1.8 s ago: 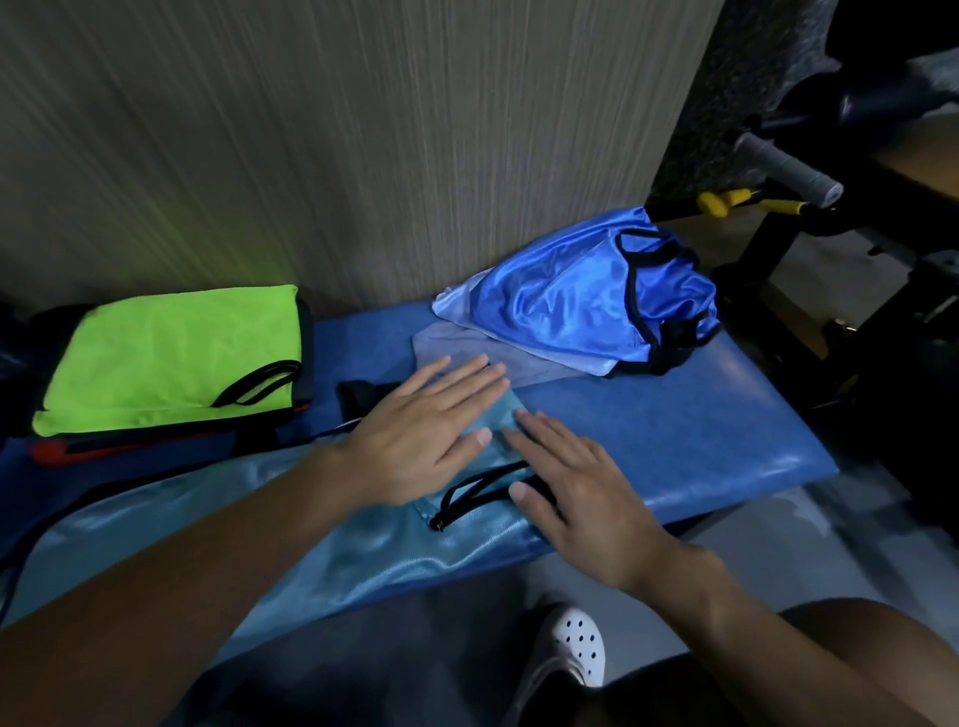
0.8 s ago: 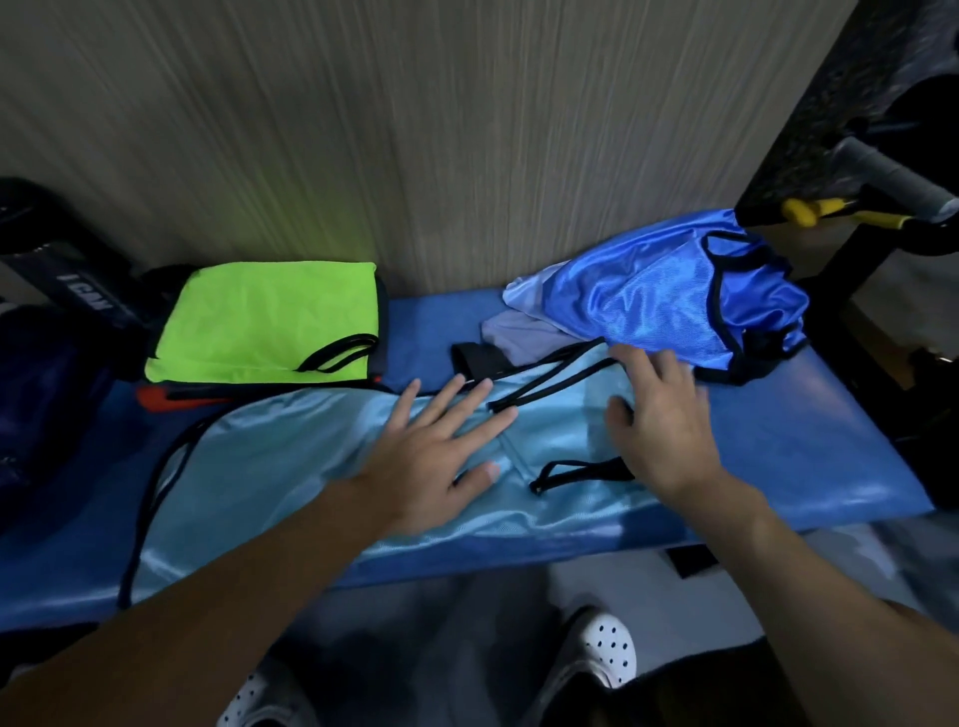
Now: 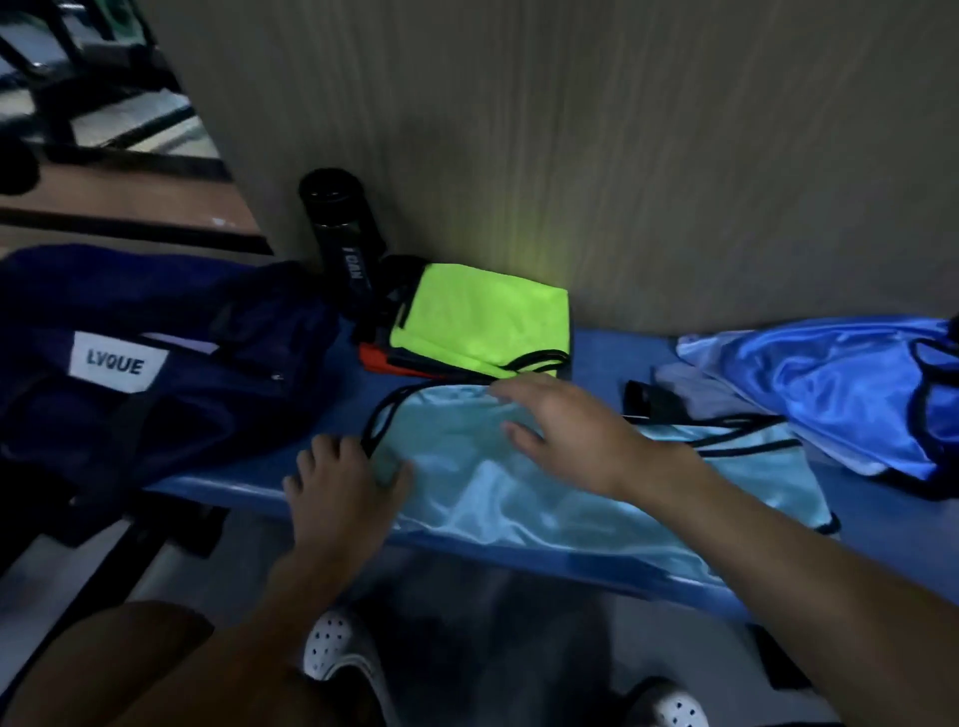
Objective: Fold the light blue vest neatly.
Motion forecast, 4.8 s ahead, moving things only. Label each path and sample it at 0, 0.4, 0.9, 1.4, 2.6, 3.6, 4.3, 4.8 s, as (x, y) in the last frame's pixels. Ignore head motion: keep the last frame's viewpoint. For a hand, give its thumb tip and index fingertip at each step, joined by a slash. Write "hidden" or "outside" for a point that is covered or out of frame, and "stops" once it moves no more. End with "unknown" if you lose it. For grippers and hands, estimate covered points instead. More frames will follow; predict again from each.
light blue satin vest: (569, 502) (535, 502) (541, 482) (642, 485) (671, 489) (699, 490) stops
left hand: (408, 471)/(355, 463) (397, 482)/(365, 484) (369, 463)/(352, 470) (578, 504)/(594, 471) (641, 556)/(669, 499) (813, 411)/(811, 412) (573, 462)/(598, 466) (636, 476)/(649, 450)
right hand: (505, 423)/(488, 387) (407, 427)/(367, 380) (404, 404)/(402, 402) (603, 402)/(588, 387) (771, 500)/(822, 475) (855, 499)/(877, 507) (653, 613)/(662, 572) (649, 576)/(683, 566)

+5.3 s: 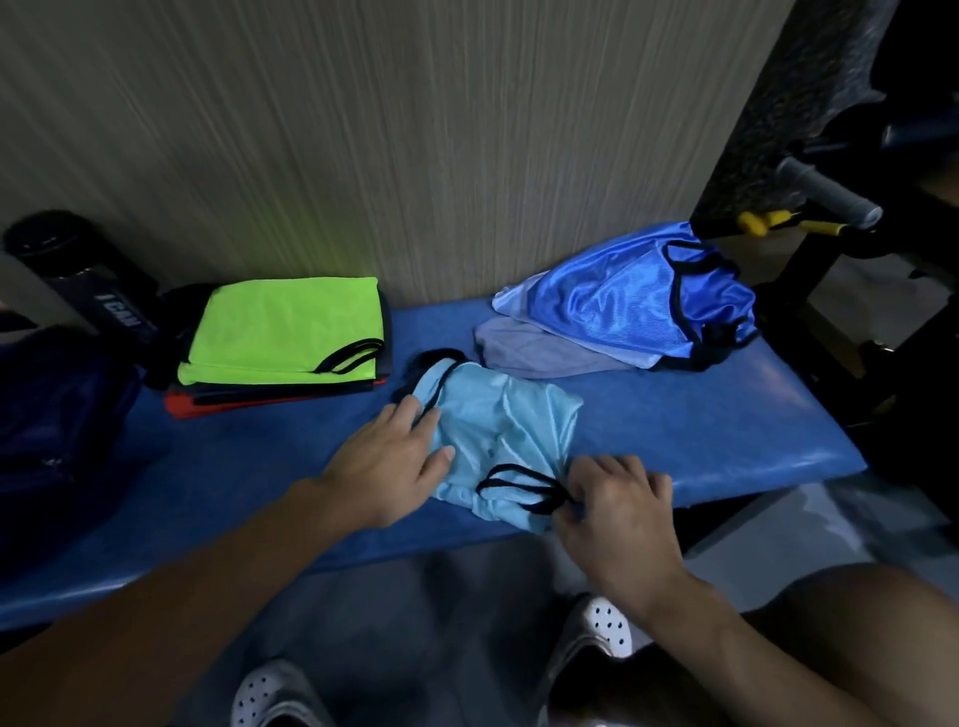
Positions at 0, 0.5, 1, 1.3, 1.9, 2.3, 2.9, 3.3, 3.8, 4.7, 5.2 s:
left hand: (448, 447)/(432, 416) (441, 445)/(432, 409) (447, 378)/(432, 369) (456, 364)/(443, 378) (415, 359)/(409, 380) (453, 481)/(443, 463) (423, 485)/(406, 494) (437, 476)/(417, 482) (415, 474)/(397, 483) (485, 429)/(492, 396) (464, 437)/(452, 382)
right hand: (569, 514)/(577, 503) (553, 471)/(564, 480) (569, 408)/(575, 414) (556, 374)/(558, 380) (602, 390)/(600, 403) (566, 450)/(597, 447) (629, 486)/(612, 478) (539, 507)/(526, 479) (594, 494)/(575, 491) (548, 435)/(546, 410) (527, 456)/(537, 416)

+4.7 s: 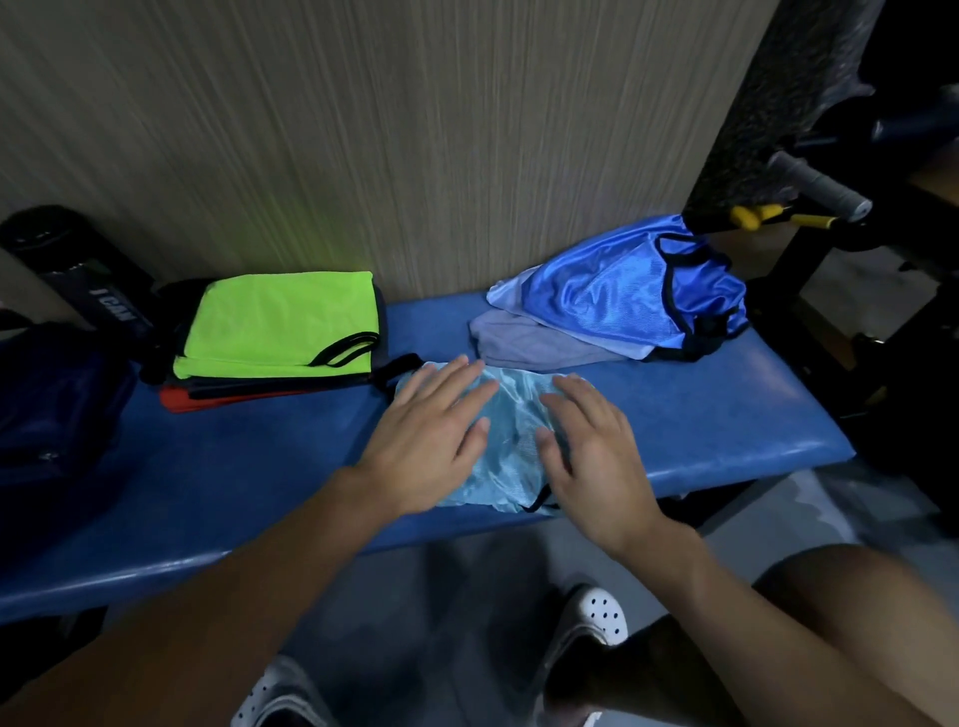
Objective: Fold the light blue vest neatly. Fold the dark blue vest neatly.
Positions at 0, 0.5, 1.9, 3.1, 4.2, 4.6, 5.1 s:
light blue satin vest: (506, 435) (491, 438) (407, 390) (282, 328) (272, 312) stops
dark blue satin vest: (634, 286) (634, 286) (634, 286) (634, 286) (622, 304) (631, 273) (612, 262)
left hand: (480, 420)/(486, 388) (459, 428)/(447, 375) (367, 364)/(311, 269) (268, 332)/(262, 280) (573, 315)/(574, 274) (581, 264)/(585, 268) (512, 70)/(522, 82)
right hand: (542, 424)/(540, 400) (522, 446)/(531, 408) (444, 362)/(478, 297) (292, 338)/(298, 298) (666, 336)/(674, 314) (716, 279)/(715, 274) (775, 87)/(787, 100)

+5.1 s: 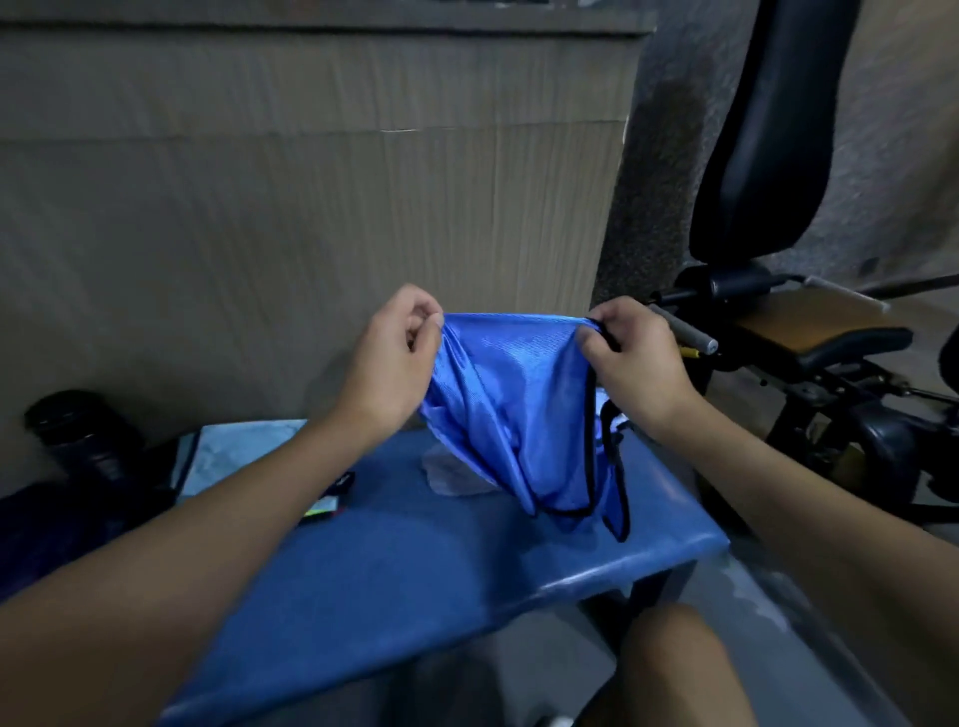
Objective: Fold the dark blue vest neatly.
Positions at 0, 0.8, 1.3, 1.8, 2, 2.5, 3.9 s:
dark blue satin vest: (524, 405) (393, 558) (474, 559) (458, 576) (456, 569) (500, 544) (449, 611)
left hand: (433, 319)/(439, 327) (366, 380)/(368, 380) (412, 524)/(392, 526) (425, 380)/(421, 396) (417, 397)/(413, 388) (409, 459)/(404, 482) (393, 389)/(393, 419)
right hand: (578, 325)/(586, 330) (389, 468)/(385, 493) (480, 361)/(469, 379) (449, 483)/(476, 505) (472, 437)/(483, 465) (529, 401)/(533, 394) (414, 446)/(459, 455)

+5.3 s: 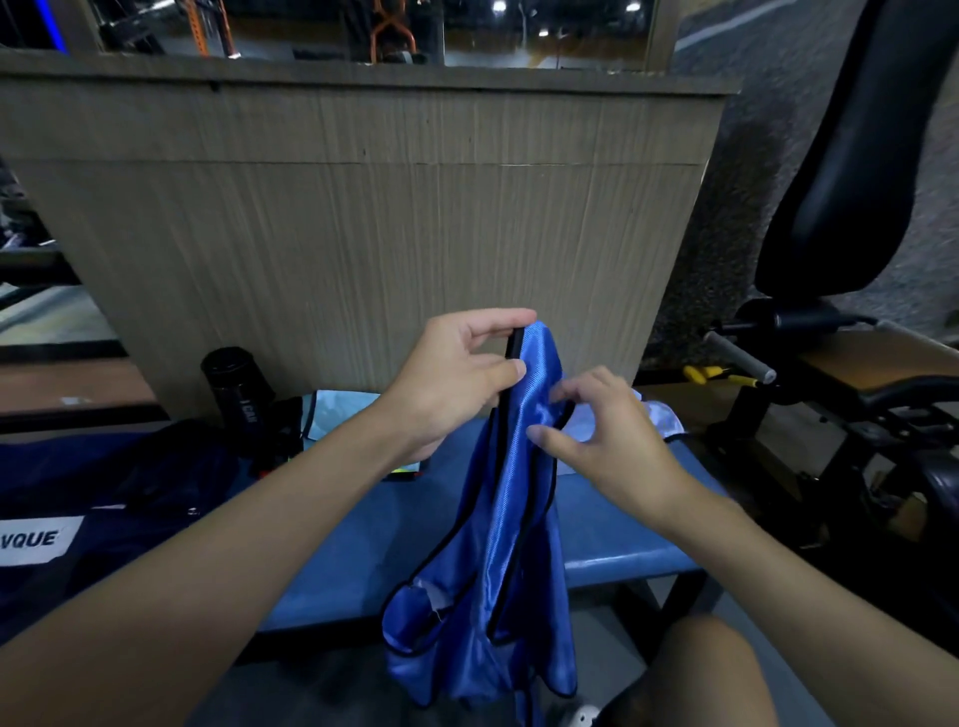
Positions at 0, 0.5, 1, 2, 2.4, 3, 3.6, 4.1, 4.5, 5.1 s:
dark blue satin vest: (502, 540) (492, 537) (508, 528) (538, 536) (523, 538) (488, 542) (514, 530) (502, 538) (526, 507) (502, 545)
left hand: (516, 367)/(537, 320) (490, 365)/(505, 318) (501, 359)/(512, 320) (527, 377)/(532, 391) (545, 420)/(537, 424) (521, 395)/(520, 429) (481, 458)/(487, 463) (474, 408)/(482, 412) (437, 455)/(460, 460) (478, 436)/(492, 413)
right hand: (528, 429)/(546, 410) (561, 393)/(557, 370) (582, 383)/(585, 375) (541, 361)/(541, 360) (544, 346)/(569, 371) (546, 354)/(540, 348) (573, 348)/(604, 379) (522, 404)/(533, 414) (611, 330)/(642, 364) (518, 460)/(516, 423)

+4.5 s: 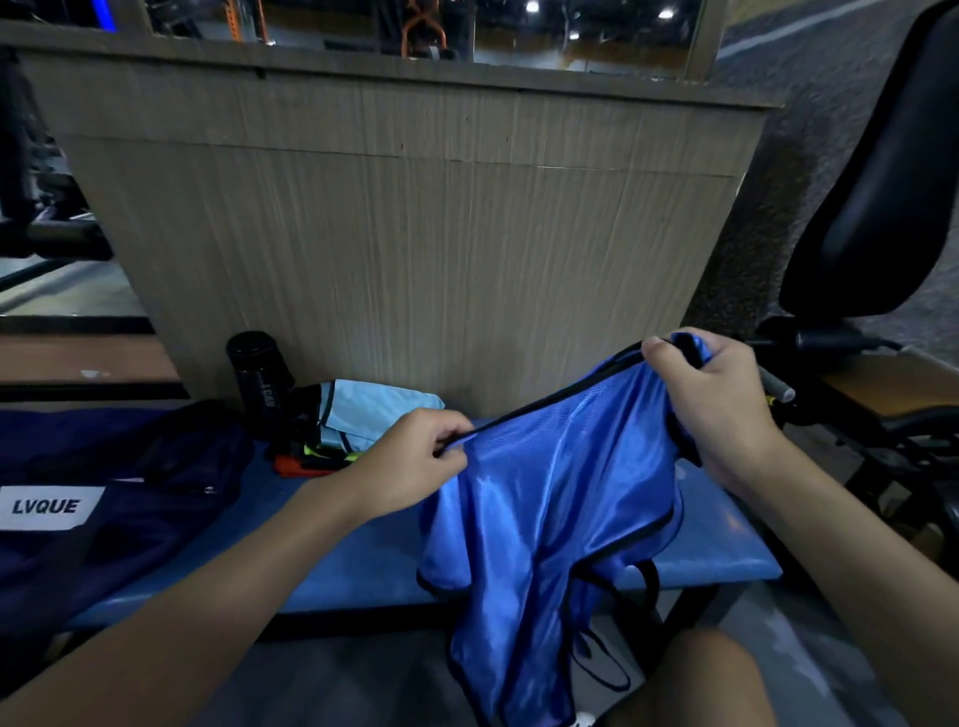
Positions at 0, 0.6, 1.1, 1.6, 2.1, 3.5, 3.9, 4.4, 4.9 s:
dark blue satin vest: (547, 510) (522, 545) (527, 539) (534, 539) (525, 543) (543, 535) (541, 549) (522, 547) (521, 553)
left hand: (459, 451)/(482, 458) (503, 435)/(519, 413) (447, 410)/(453, 377) (490, 406)/(513, 402) (446, 414)/(478, 403) (501, 382)/(514, 377) (489, 364)/(474, 380) (515, 390)/(526, 392) (542, 439)/(537, 435)
right hand: (645, 338)/(675, 374) (545, 462)/(542, 425) (548, 430)/(554, 442) (523, 416)/(523, 433) (571, 410)/(575, 428) (588, 390)/(597, 418) (594, 394)/(603, 437) (569, 408)/(568, 424) (550, 405)/(545, 406)

